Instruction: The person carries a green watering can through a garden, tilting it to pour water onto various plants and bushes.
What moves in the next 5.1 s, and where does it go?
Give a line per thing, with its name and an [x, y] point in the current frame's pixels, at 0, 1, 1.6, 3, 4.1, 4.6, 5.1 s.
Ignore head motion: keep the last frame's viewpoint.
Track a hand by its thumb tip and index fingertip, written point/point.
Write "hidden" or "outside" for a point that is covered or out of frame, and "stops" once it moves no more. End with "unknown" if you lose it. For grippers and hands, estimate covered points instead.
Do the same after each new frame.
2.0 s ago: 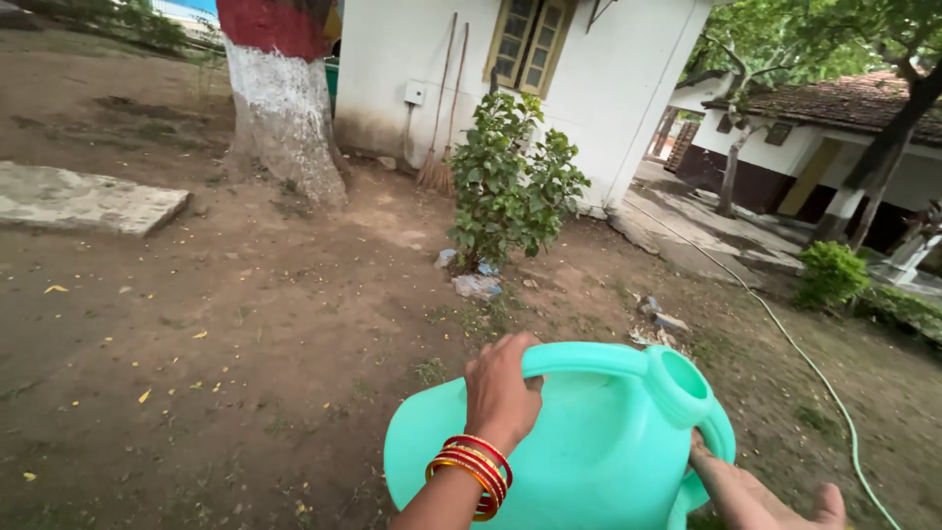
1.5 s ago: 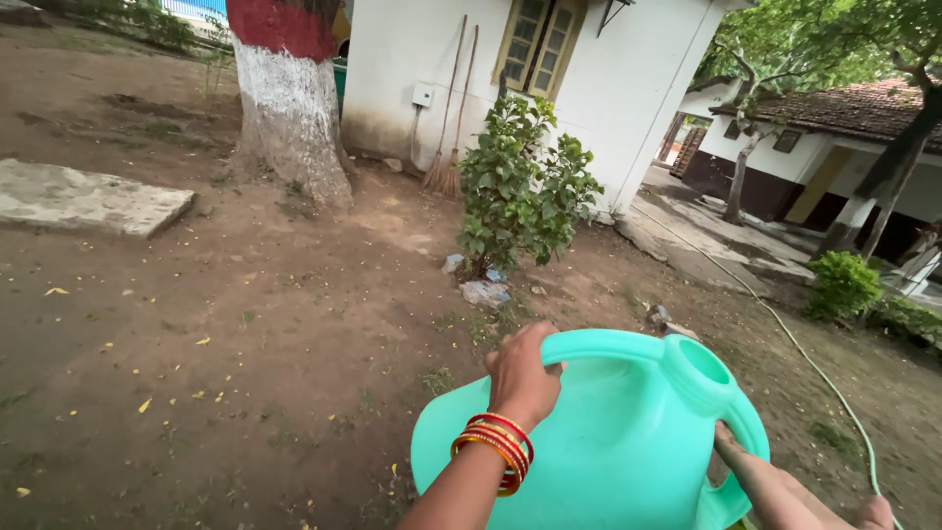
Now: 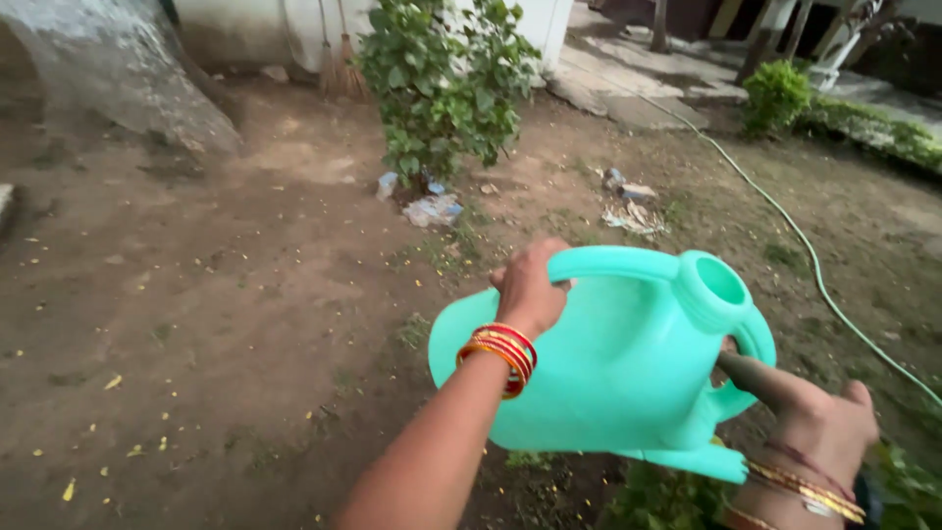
green plastic watering can: [606, 361] [612, 357] [601, 351] [580, 345] [576, 325] [566, 328] [564, 327]
left hand: [570, 279]/[570, 258] [584, 273]/[583, 243] [574, 267]/[572, 242] [563, 255]/[566, 232] [553, 235]/[560, 216] [550, 236]/[551, 212] [545, 237]/[551, 215]
right hand: [841, 373]/[797, 318] [866, 363]/[777, 350] [808, 337]/[779, 414] [821, 399]/[690, 430] [834, 348]/[723, 317] [818, 357]/[725, 325] [821, 358]/[715, 320]

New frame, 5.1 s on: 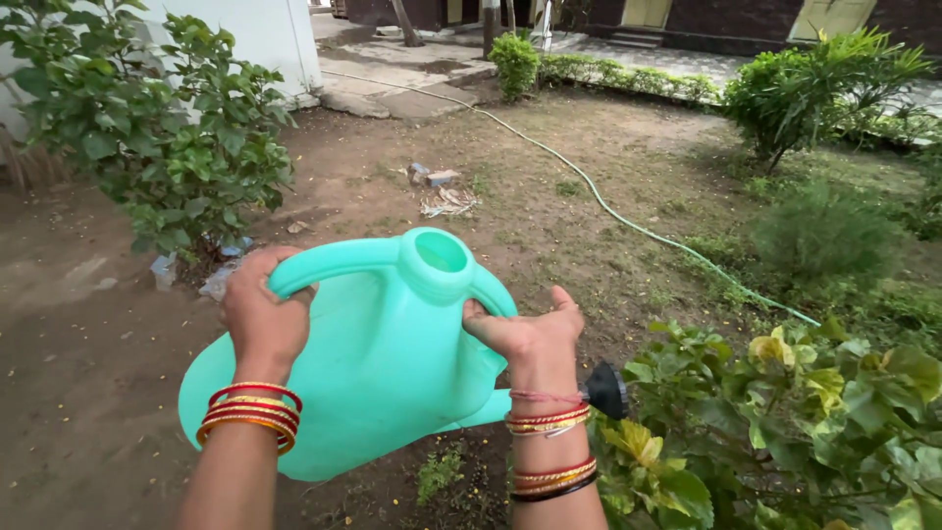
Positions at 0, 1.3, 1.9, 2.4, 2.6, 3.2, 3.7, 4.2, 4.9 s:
green plastic watering can: [362, 358] [367, 365] [358, 357] [377, 329] [374, 328] [407, 318] [440, 303] [484, 288] [512, 276]
left hand: [307, 285]/[302, 263] [315, 286]/[308, 263] [318, 278]/[314, 252] [342, 254]/[339, 230] [345, 249]/[341, 222] [378, 237]/[377, 210] [417, 221]/[417, 195] [463, 211]/[462, 183] [506, 202]/[516, 178]
right hand: [557, 284]/[486, 287] [565, 283]/[488, 290] [553, 295]/[491, 294] [578, 286]/[509, 284] [579, 288]/[511, 285] [624, 289]/[549, 295] [644, 281]/[583, 275] [680, 283]/[606, 310] [694, 285]/[648, 289]

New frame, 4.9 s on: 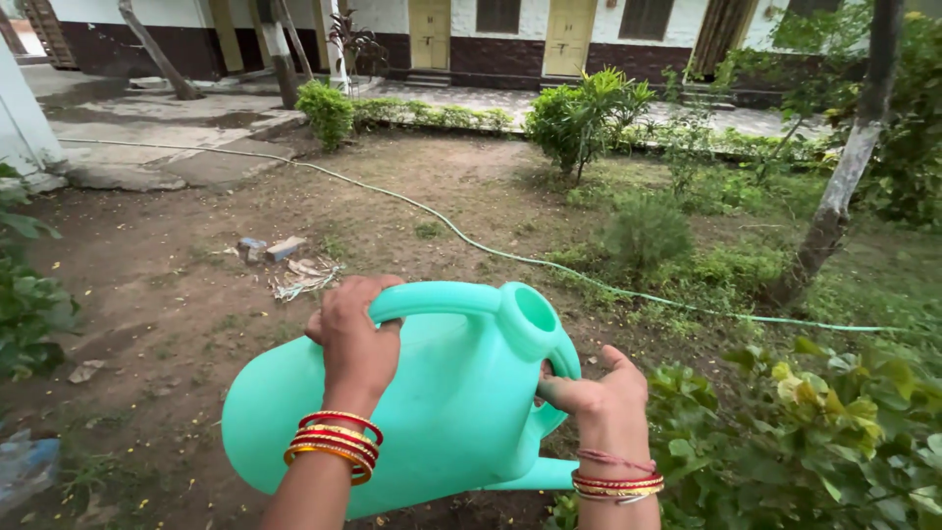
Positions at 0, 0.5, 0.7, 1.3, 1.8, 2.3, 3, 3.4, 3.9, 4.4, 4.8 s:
green plastic watering can: [424, 400] [431, 395] [433, 393] [434, 387] [425, 382] [432, 380] [462, 397] [462, 397] [456, 394] [436, 391] [422, 387]
left hand: [395, 318]/[400, 289] [408, 308]/[414, 285] [412, 307]/[415, 279] [412, 302]/[418, 274] [404, 297]/[410, 268] [411, 297]/[414, 268] [409, 316]/[404, 292] [405, 327]/[398, 302] [399, 337]/[390, 308] [383, 324]/[378, 294] [372, 321]/[372, 290]
right hand: [603, 345]/[559, 356] [614, 344]/[570, 354] [611, 340]/[568, 352] [598, 323]/[558, 337] [612, 335]/[574, 348] [623, 332]/[576, 349] [626, 311]/[571, 320] [629, 309]/[574, 318] [625, 299]/[567, 317] [608, 309]/[556, 322] [601, 315]/[552, 324]

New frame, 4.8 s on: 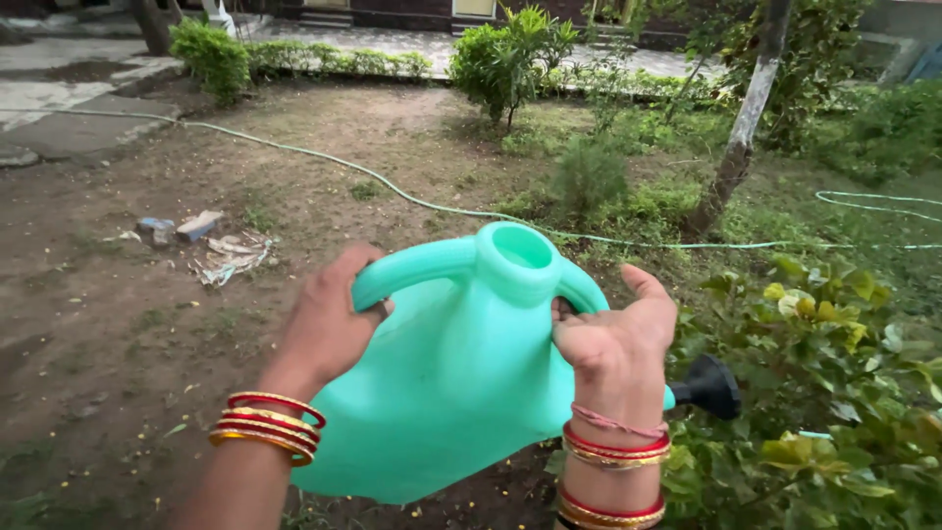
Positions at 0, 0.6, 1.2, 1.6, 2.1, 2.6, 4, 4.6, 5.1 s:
green plastic watering can: [453, 365] [456, 369] [458, 366] [463, 365] [468, 358] [464, 352] [457, 347] stops
left hand: [388, 302]/[381, 267] [392, 301]/[388, 272] [395, 300]/[392, 270] [398, 296]/[399, 264] [403, 290]/[403, 260] [403, 288]/[406, 259] [392, 278]/[398, 244] [393, 280]/[396, 249] [386, 282]/[391, 252]
right hand: [630, 265]/[568, 280] [634, 270]/[577, 288] [627, 265]/[574, 282] [630, 267]/[574, 289] [630, 266]/[578, 288] [626, 261]/[570, 288] [625, 264]/[610, 295] [625, 267]/[613, 296] [619, 262]/[606, 293]

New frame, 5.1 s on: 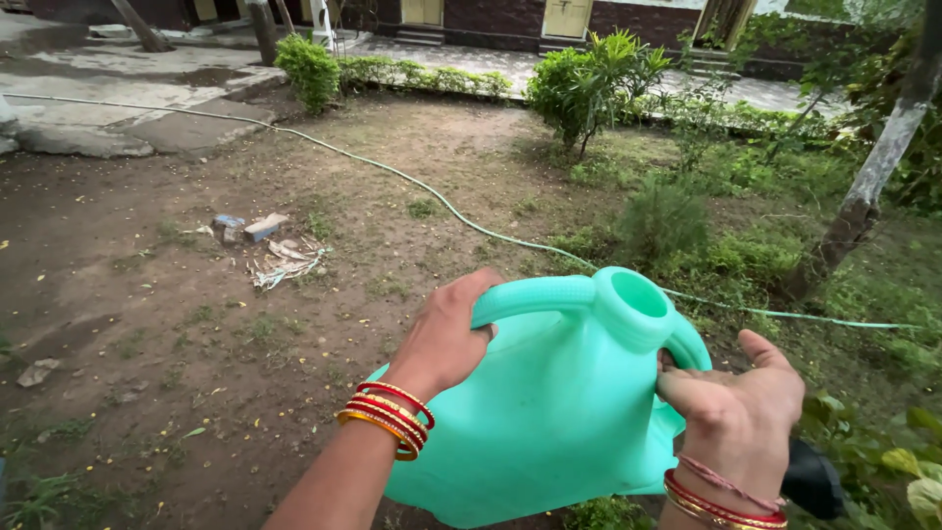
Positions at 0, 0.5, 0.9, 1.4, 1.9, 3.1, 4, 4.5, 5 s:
left hand: [490, 325]/[499, 293] [486, 315]/[501, 284] [483, 311]/[498, 281] [476, 312]/[490, 283] [485, 320]/[494, 292] [517, 323]/[531, 297] [521, 327]/[534, 310] [515, 328]/[528, 309] [510, 323]/[519, 308]
right hand: [751, 337]/[731, 370] [752, 336]/[733, 375] [743, 337]/[692, 359] [735, 329]/[680, 352] [729, 337]/[658, 346] [725, 394]/[736, 378] [750, 384]/[683, 392] [748, 386]/[684, 410] [760, 387]/[682, 382]

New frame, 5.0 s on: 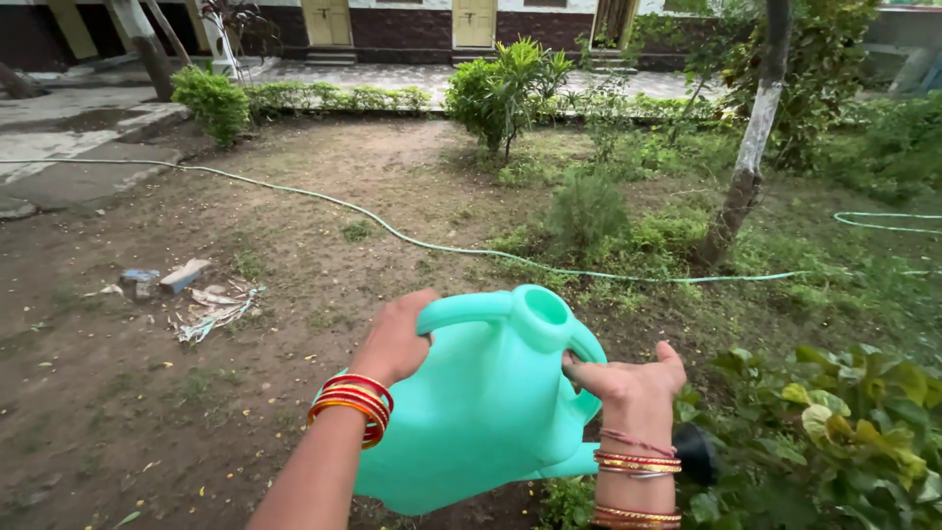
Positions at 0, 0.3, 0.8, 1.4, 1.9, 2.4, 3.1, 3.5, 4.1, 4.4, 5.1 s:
green plastic watering can: [477, 400] [483, 404] [479, 401] [478, 403] [478, 397] [474, 393] [471, 389] [470, 393] [465, 391] stops
left hand: [434, 330]/[442, 314] [445, 335]/[452, 315] [439, 332]/[444, 311] [436, 329]/[446, 306] [432, 333]/[443, 299] [426, 326]/[433, 294] [422, 322]/[431, 295] [421, 323]/[429, 298] [412, 319]/[422, 292] stops
right hand: [661, 345]/[602, 354] [666, 336]/[594, 345] [671, 337]/[595, 342] [661, 334]/[587, 348] [666, 331]/[591, 344] [672, 324]/[592, 339] [670, 322]/[587, 330] [664, 317]/[584, 328] [658, 306]/[623, 308] [643, 295]/[587, 316] [641, 309]/[583, 330]

